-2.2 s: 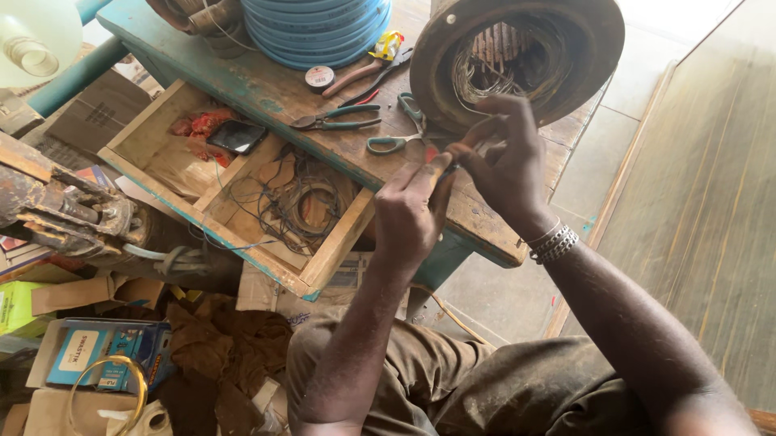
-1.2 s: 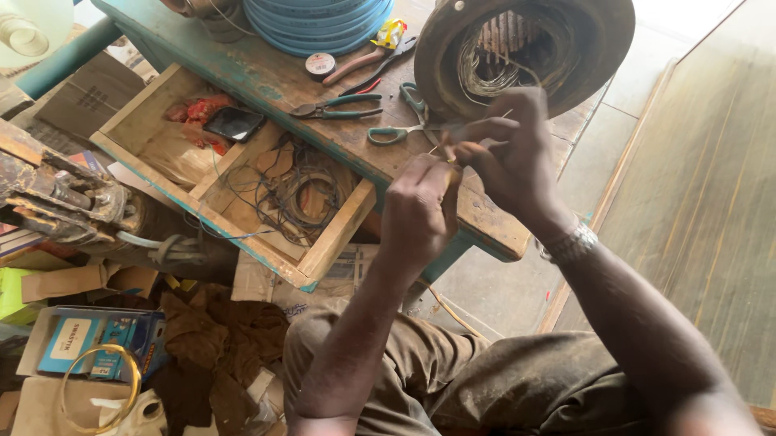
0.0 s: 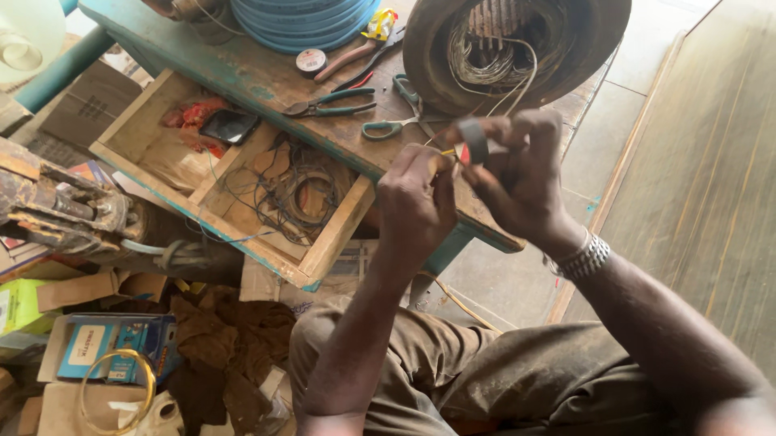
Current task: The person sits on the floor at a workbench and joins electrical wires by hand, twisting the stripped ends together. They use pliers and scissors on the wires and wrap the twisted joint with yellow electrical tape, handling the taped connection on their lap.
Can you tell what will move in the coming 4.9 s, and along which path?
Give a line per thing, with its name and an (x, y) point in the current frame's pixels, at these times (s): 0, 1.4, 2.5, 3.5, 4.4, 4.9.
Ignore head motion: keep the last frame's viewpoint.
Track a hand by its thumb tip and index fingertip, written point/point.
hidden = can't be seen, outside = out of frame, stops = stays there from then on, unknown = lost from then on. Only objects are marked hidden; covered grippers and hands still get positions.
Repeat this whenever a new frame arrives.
black tape roll with red core: (470, 142) (446, 139) (454, 143) (459, 145) (472, 124) (475, 163)
right hand: (468, 163)/(506, 135) (445, 127)/(485, 90) (455, 123)/(517, 75) (458, 131)/(494, 92) (467, 142)/(509, 94) (494, 161)/(514, 124)

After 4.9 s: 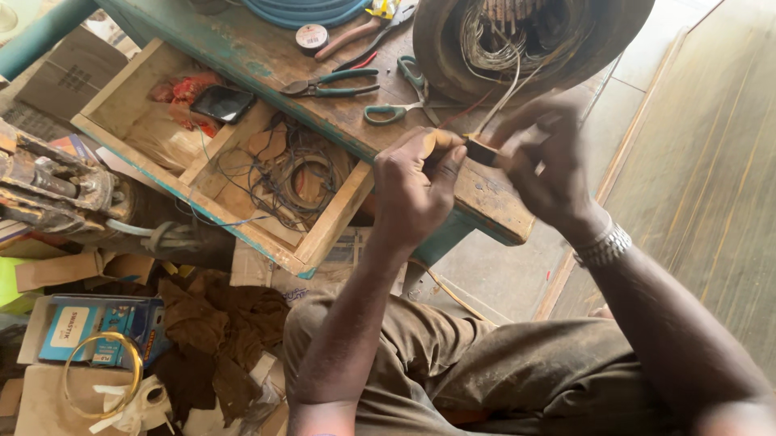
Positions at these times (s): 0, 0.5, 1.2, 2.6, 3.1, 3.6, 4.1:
black tape roll with red core: (483, 151) (469, 118) (475, 172) (505, 162) hidden hidden hidden
bunch of colored motor lead wires: (470, 137) (454, 134) (468, 159) (465, 164) (452, 166) (455, 145) (455, 152)
left hand: (460, 147)/(458, 143) (468, 154)/(461, 143) (465, 166)/(463, 157) (449, 169)/(448, 154) (450, 173)/(447, 166) (440, 156)/(443, 147) (454, 156)/(450, 151)
right hand: (502, 150)/(526, 112) (464, 122)/(512, 75) (481, 176)/(475, 162) (498, 178)/(509, 133) (481, 149)/(478, 153) (484, 141)/(486, 138) (464, 157)/(468, 152)

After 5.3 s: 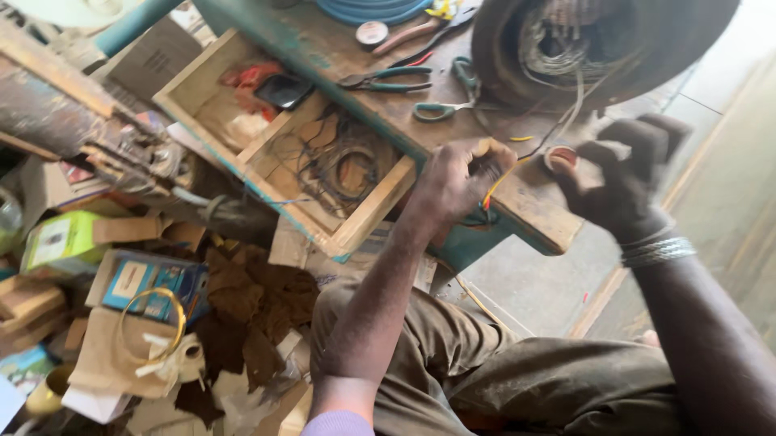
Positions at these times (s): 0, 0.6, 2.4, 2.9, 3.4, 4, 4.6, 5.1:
black tape roll with red core: (560, 160) (551, 131) stops
yellow printed plastic wrapper: (444, 7) (444, 7) hidden hidden outside (506, 214) (518, 188) (500, 197)
bunch of colored motor lead wires: (515, 161) (530, 149) stops
left hand: (507, 154)/(500, 152) (427, 121)/(426, 115) outside unknown
right hand: (544, 158)/(562, 148) (527, 159)/(531, 143) (546, 158)/(554, 123) (546, 155)/(553, 130) (551, 151)/(563, 126) (539, 192)/(531, 185) (532, 186)/(534, 183) (509, 197)/(518, 198)

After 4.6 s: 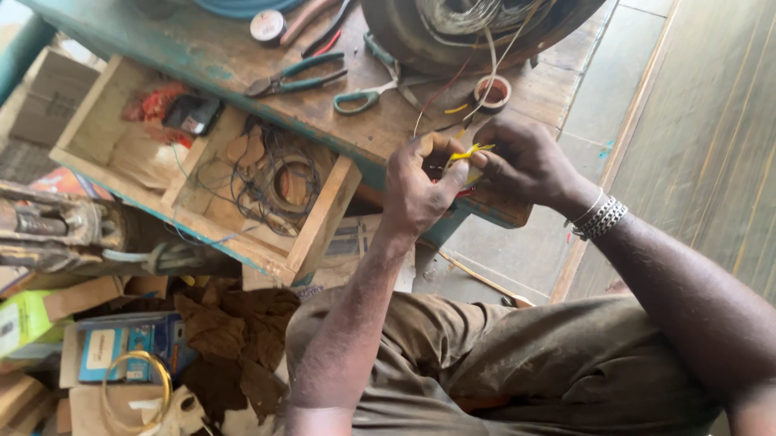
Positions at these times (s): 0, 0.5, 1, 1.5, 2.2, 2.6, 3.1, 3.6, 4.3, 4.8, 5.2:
yellow tape roll: hidden hidden hidden hidden hidden hidden hidden hidden (524, 98) (499, 143) (462, 159)
yellow printed plastic wrapper: (468, 162) (457, 176) (457, 170) (479, 147) (460, 148) (462, 148) (472, 155) (464, 156) (493, 198) (492, 299) hidden
left hand: (462, 159)/(459, 154) (452, 147)/(449, 156) (410, 128)/(416, 143) (483, 167)/(461, 128) (462, 158)/(446, 139) (451, 164)/(459, 133) (458, 159)/(450, 153) (454, 146)/(444, 156) (475, 193)/(461, 188) (498, 177)/(486, 136) (454, 151)/(462, 126)
right hand: (481, 160)/(483, 155) (459, 178)/(468, 177) (468, 171)/(482, 157) (505, 123)/(502, 120) (473, 163)/(475, 157) (472, 157)/(483, 147) (477, 158)/(475, 137) (483, 153)/(478, 134) (525, 81)/(504, 87) (490, 126)/(485, 115) (473, 184)/(483, 141)

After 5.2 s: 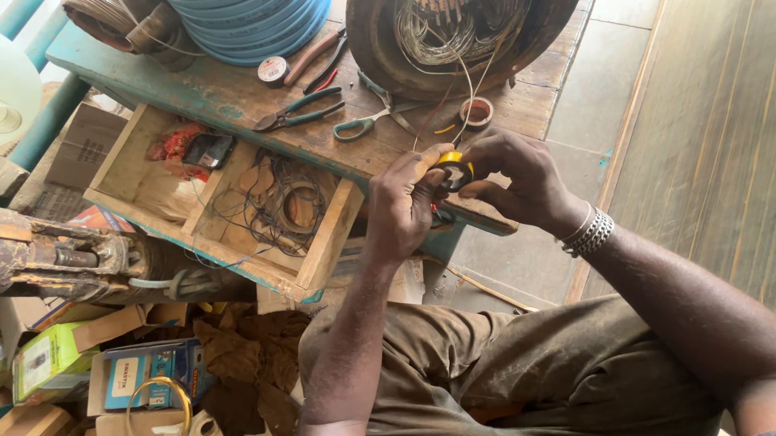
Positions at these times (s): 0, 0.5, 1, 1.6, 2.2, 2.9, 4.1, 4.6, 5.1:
yellow tape roll: (451, 172) (448, 176) (450, 179) (358, 160) (298, 132) (282, 144) (366, 193) (413, 208) (448, 217)
teal-handled cutting pliers: (295, 113) (295, 113) (295, 113) (295, 113) (295, 113) (295, 126) (518, 139) (480, 148) (532, 105)
left hand: (442, 165)/(448, 143) (442, 171)/(446, 150) (445, 169)/(444, 162) (388, 159)/(357, 157) (302, 112)/(288, 94) (294, 122)/(279, 122) (398, 188)/(388, 154) (423, 195)/(447, 187) (446, 207)/(474, 189)
right hand: (463, 194)/(469, 155) (457, 202)/(483, 178) (465, 187)/(480, 168) (581, 80)/(585, 82) (487, 146)/(494, 139) (484, 144)/(493, 139) (467, 215)/(443, 188) (474, 206)/(473, 212) (512, 144)/(504, 138)

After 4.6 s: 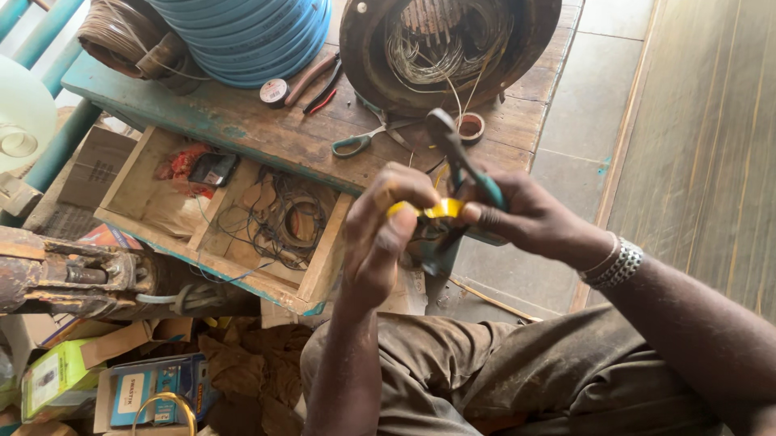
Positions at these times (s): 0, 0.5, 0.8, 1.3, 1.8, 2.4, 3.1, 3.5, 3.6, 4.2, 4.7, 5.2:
yellow tape roll: (405, 220) (441, 228) (387, 215) (390, 237) (400, 249) (371, 246) (337, 166) (320, 127) stops
teal-handled cutting pliers: (462, 163) (512, 121) (503, 155) (451, 233) (453, 255) (440, 228) (488, 134) (505, 148) (515, 155) (477, 156) (464, 151) (464, 151)
strip of yellow tape: hidden hidden hidden hidden hidden (395, 177) (274, 75) (240, 126) (240, 137) (413, 200) (468, 189) (468, 187)
left hand: (412, 208)/(435, 200) (437, 219)/(463, 201) (383, 226)/(387, 159) (399, 247)/(404, 167) (417, 276)/(428, 190) (385, 274)/(391, 169) (348, 100)/(286, 56) (257, 110)/(227, 90) (248, 131)/(232, 114) (402, 199)/(404, 187) (460, 195)/(461, 183) (458, 192)/(461, 185)
right hand: (465, 217)/(466, 223) (501, 157)/(492, 152) (520, 217)/(473, 189) (503, 282)/(432, 226) (503, 300)/(431, 241) (456, 261)/(463, 230) (478, 162)/(482, 162) (498, 164)/(515, 156) (515, 168)/(527, 159) (470, 180)/(474, 155) (481, 199)/(476, 192) (480, 192)/(472, 181)

